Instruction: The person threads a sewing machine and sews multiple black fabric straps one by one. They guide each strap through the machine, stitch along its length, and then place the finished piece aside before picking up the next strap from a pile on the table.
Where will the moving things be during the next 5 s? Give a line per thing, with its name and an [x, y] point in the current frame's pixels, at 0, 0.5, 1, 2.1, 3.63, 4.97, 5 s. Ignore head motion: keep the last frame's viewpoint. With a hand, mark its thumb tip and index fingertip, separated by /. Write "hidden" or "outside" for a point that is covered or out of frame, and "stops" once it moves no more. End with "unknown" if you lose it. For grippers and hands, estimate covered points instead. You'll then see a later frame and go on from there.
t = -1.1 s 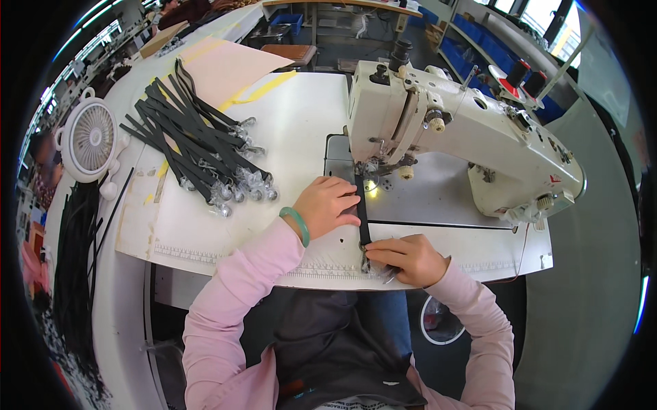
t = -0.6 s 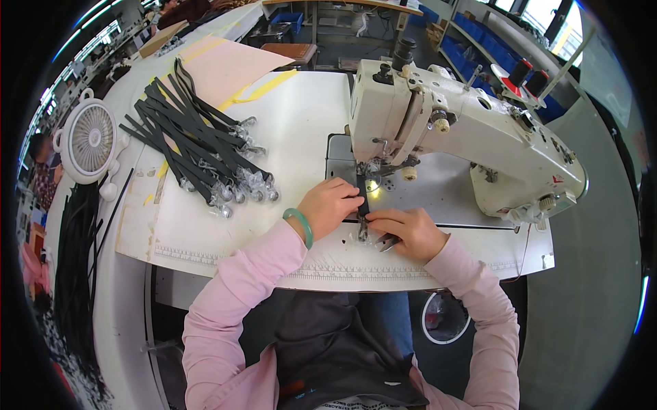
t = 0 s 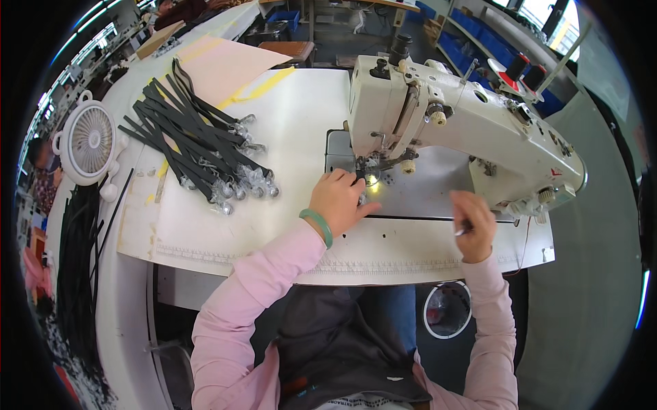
black fabric strap with metal clasp: [359, 174] [350, 169] [362, 166] [358, 166] [359, 164] [340, 108] [340, 108]
sewing machine handwheel: [582, 175] [570, 167] [584, 178] [580, 175] [582, 177] [585, 184] [585, 184]
left hand: [362, 198]/[361, 184] [346, 195]/[350, 187] [356, 191]/[361, 181] [351, 189]/[355, 182] [353, 186]/[355, 183] [230, 173]/[234, 166] [206, 177]/[211, 176]
right hand: [458, 208]/[455, 197] [573, 170]/[569, 172] [590, 175]/[587, 177] [581, 186]/[576, 185] [580, 184]/[573, 184] [580, 208]/[574, 202] [580, 213]/[573, 206]

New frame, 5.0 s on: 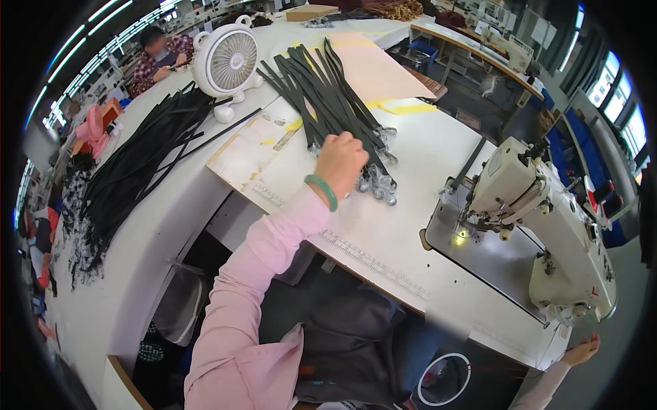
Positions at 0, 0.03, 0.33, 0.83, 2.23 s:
black fabric strap with metal clasp: [299, 106] [299, 106] [284, 107] [316, 176] [422, 273]
left hand: [358, 165]/[365, 162] [335, 156]/[339, 158] [292, 147]/[299, 145] [385, 318]/[393, 322] [432, 229]/[446, 214]
right hand: [597, 334]/[595, 327] [595, 338]/[593, 330] [534, 333]/[519, 322] [403, 322]/[382, 313] [397, 336]/[398, 325]

